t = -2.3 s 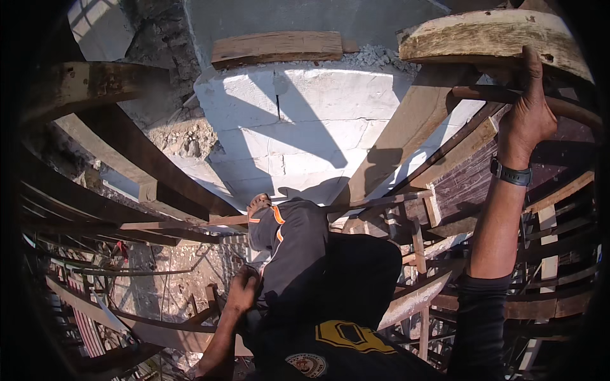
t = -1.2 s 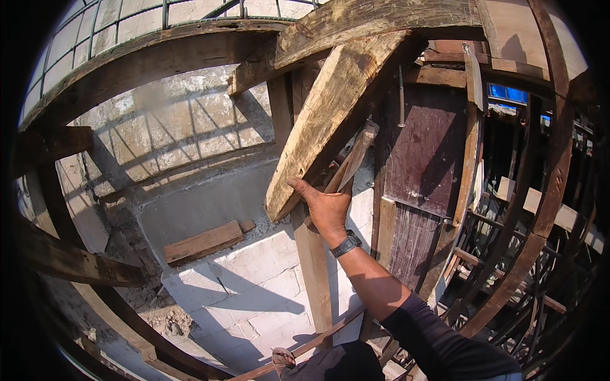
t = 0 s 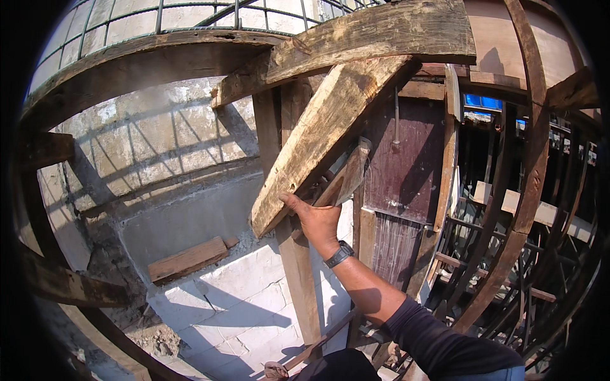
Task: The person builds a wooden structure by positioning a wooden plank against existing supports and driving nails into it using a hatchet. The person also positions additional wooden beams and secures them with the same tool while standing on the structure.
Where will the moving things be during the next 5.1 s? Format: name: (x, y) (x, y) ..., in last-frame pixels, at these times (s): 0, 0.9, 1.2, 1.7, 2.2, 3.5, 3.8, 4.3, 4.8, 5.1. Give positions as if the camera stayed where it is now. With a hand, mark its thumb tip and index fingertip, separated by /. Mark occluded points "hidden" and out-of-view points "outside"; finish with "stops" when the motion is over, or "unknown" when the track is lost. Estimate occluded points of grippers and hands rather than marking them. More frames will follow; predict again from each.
long steel nail: hidden hidden hidden hidden hidden (281, 203) (247, 215) (250, 215) (247, 216) (248, 223)
pale weathered wooden plank: (324, 133) (317, 150) (314, 153) (309, 161) (309, 149) (307, 173) stops
left hand: (272, 341)/(281, 343) outside outside outside outside (281, 216)/(274, 214) (253, 214)/(252, 211) (254, 215)/(258, 212) (253, 213)/(255, 211) (250, 221)/(252, 220)
right hand: (283, 198)/(314, 177) (287, 192)/(299, 181) (288, 192)/(304, 174) (285, 195)/(312, 171) (287, 189)/(303, 173) (313, 185)/(333, 167) (316, 182)/(333, 164) (314, 178)/(330, 158) (311, 181)/(325, 164) (318, 177)/(332, 159)

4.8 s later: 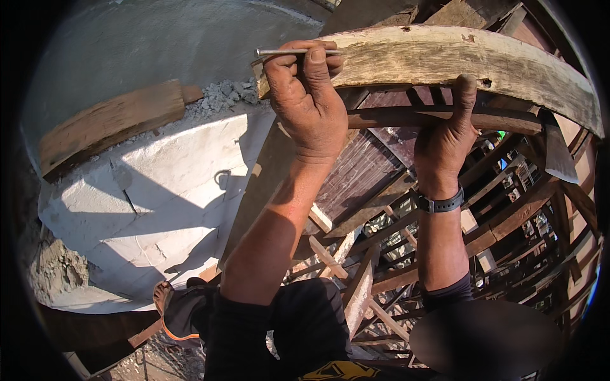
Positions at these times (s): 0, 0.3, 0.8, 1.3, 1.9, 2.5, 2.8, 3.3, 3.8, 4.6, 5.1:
wooden-handled hatchet: (491, 119) (483, 121) (496, 119) (501, 119) (505, 125) (505, 123) (506, 118) (505, 120) (505, 121) (463, 200) (468, 60)
long steel nail: (298, 51) (261, 69) (339, 50) (370, 37) (378, 46) (377, 37) (371, 26) (366, 39) (365, 35) (382, 25) (394, 35)
pale weathered wooden plank: (440, 57) (427, 58) (442, 55) (453, 55) (456, 61) (448, 54) (436, 50) (434, 57) (437, 58) (443, 56) (443, 56)
left hand: (325, 50)/(318, 51) (282, 64)/(278, 65) (367, 58)/(359, 55) (394, 53)/(379, 49) (399, 61)/(389, 56) (404, 54)/(394, 52) (407, 48)/(399, 40) (391, 37)/(389, 37) (400, 50)/(398, 42) (404, 46)/(393, 40) (411, 50)/(403, 42)
right hand: (468, 83)/(457, 68) (475, 86)/(462, 70) (469, 81)/(456, 66) (465, 78)/(456, 66) (459, 84)/(456, 75) (461, 83)/(453, 72) (479, 81)/(453, 65) (476, 84)/(460, 68) (475, 84)/(457, 69) (479, 251)/(479, 221) (540, 168)/(526, 80)

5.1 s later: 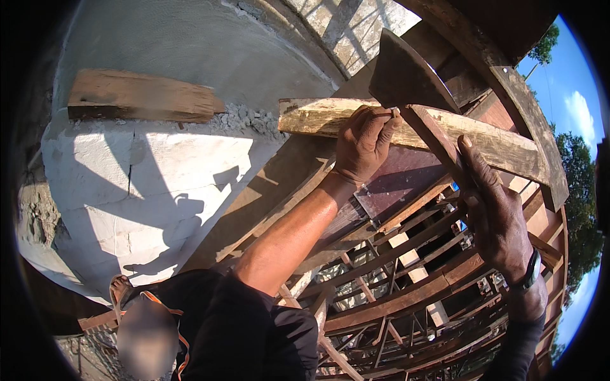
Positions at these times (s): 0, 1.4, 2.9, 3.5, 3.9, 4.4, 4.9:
wooden-handled hatchet: (431, 133) (482, 120) (452, 119) (449, 160) (445, 202) (458, 142) hidden
pale weathered wooden plank: (417, 129) (417, 129) (409, 120) (428, 135) (410, 121) (398, 121) (400, 119)
left hand: (397, 122)/(393, 115) (390, 122)/(390, 119) (321, 130)/(271, 95) (322, 129)/(281, 105) (337, 136)/(284, 105) (342, 136)/(285, 103) (345, 135)/(291, 103)
right hand: (472, 197)/(465, 145) (471, 178)/(483, 154) (445, 164)/(486, 129) (432, 214)/(465, 190) (436, 250)/(430, 244) (457, 222)/(463, 203) (583, 263)/(558, 205)

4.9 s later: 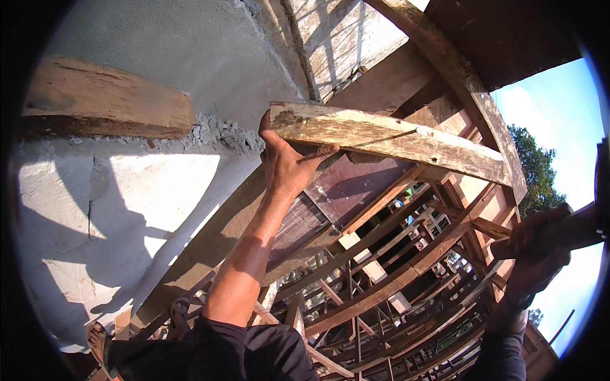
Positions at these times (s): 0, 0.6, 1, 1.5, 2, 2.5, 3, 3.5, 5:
wooden-handled hatchet: (581, 227) (554, 204) (583, 270) (577, 214) (451, 156) (463, 155) (502, 144) (564, 175) (564, 235)
right hand: (556, 241)/(532, 207) (508, 237)/(494, 216) (558, 240)/(532, 223) (545, 220)/(518, 191) (512, 215)/(499, 208) (494, 206)/(486, 192) (507, 210)/(499, 210) (538, 221)/(521, 219) (550, 243)/(528, 216)

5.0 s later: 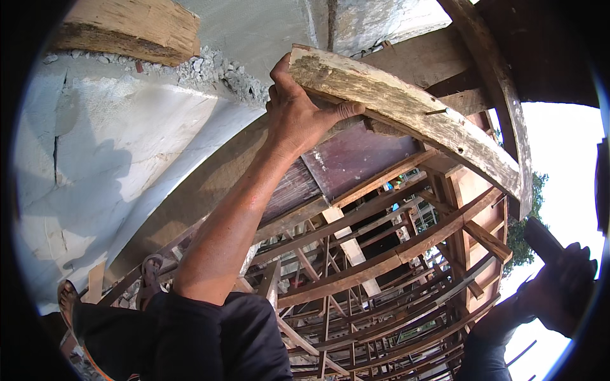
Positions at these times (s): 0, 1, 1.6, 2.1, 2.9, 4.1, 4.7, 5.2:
wooden-handled hatchet: (567, 267) (565, 262) (505, 188) (471, 174) (467, 157) (562, 273) (462, 160) (365, 266)
pale weathered wooden plank: (415, 112) (427, 127) (424, 127) (409, 120) (410, 121) (418, 111) (414, 117) (466, 145)
left hand: (361, 115)/(291, 59) (348, 117)/(279, 60) (354, 117)/(288, 67) (361, 119)/(294, 70) (364, 125)/(297, 75) (355, 114)/(286, 68) (362, 119)/(294, 73) (355, 130)/(294, 45)
right hand: (554, 270)/(539, 238) (536, 281)/(523, 254) (495, 248)/(475, 246) (490, 231)/(487, 231) (496, 227)/(486, 221) (566, 268)/(553, 236) (458, 223)/(453, 228) (359, 302)/(345, 308)

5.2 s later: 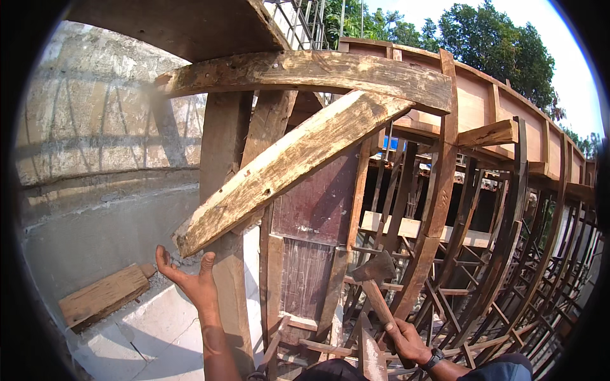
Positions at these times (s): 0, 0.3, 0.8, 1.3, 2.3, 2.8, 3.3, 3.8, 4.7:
wooden-handled hatchet: (374, 291) (354, 300) (339, 322) (328, 314) (288, 201) (293, 194) (288, 124) outside (304, 133)
pale weathered wooden plank: (291, 162) (291, 162) (291, 162) (291, 162) (272, 181) (268, 185) (271, 182) stops
left hand: (217, 255)/(161, 251) (325, 229)/(284, 169) (408, 116)/(400, 51) (366, 100)/(334, 45) (194, 236)/(203, 226) (189, 235)/(197, 226) (185, 235)/(196, 226) (191, 237)/(200, 228) (201, 244)/(197, 234)
right hand: (386, 325)/(385, 334) (370, 330)/(362, 337) (357, 342)/(349, 352) (344, 339)/(343, 344) (331, 255)/(351, 241) (333, 257)/(359, 237) (352, 234)/(371, 220) (410, 190)/(415, 191) (361, 200)/(383, 191)

